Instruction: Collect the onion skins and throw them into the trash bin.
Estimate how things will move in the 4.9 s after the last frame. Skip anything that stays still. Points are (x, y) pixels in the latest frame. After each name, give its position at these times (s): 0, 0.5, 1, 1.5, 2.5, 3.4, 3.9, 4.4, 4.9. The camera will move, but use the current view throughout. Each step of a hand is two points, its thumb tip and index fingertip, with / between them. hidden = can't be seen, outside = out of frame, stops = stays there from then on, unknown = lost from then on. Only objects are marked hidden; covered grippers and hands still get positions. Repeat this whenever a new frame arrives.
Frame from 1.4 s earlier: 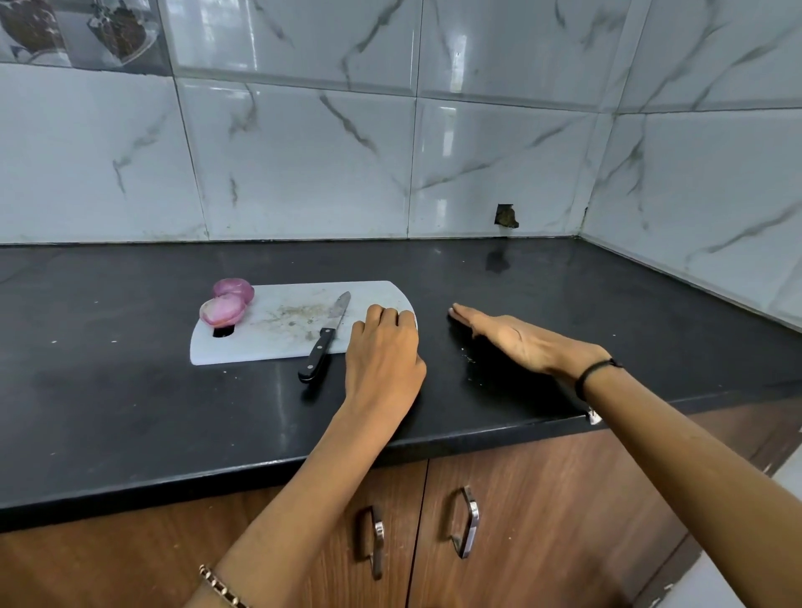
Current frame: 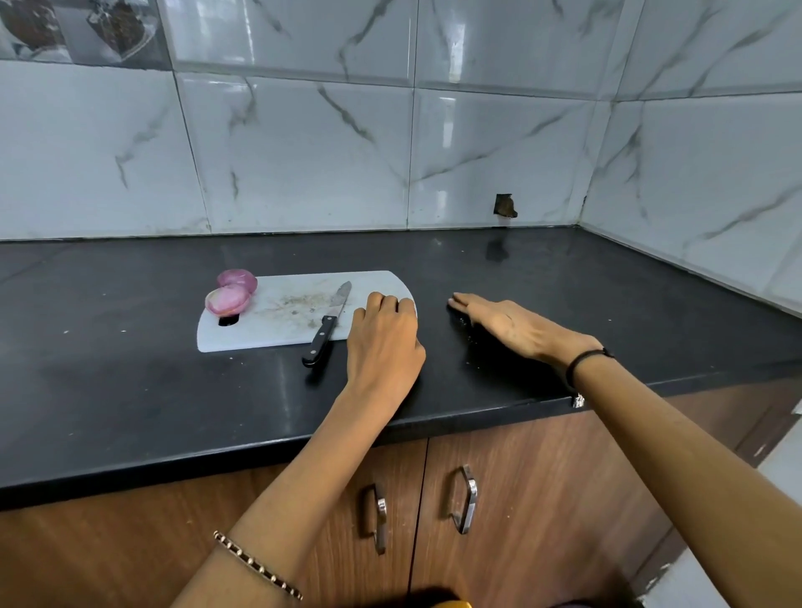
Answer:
small onion skin scraps: (466, 336) (464, 331) (464, 340) (463, 349) hidden outside outside hidden hidden
dark purple onion skin piece: hidden hidden hidden hidden hidden outside (629, 586) (609, 416) (385, 330)
left hand: (401, 324)/(404, 308) (403, 325)/(406, 309) (403, 325)/(406, 310) (403, 324)/(406, 310) (417, 328)/(435, 308) outside (631, 596)/(623, 577) (605, 424)/(608, 407) (394, 326)/(405, 319)
right hand: (460, 302)/(451, 294) (461, 306)/(443, 303) (503, 358)/(498, 339) (471, 373)/(464, 331) (485, 325)/(508, 347) outside (654, 604)/outside (618, 440)/(615, 437) (405, 413)/(390, 380)

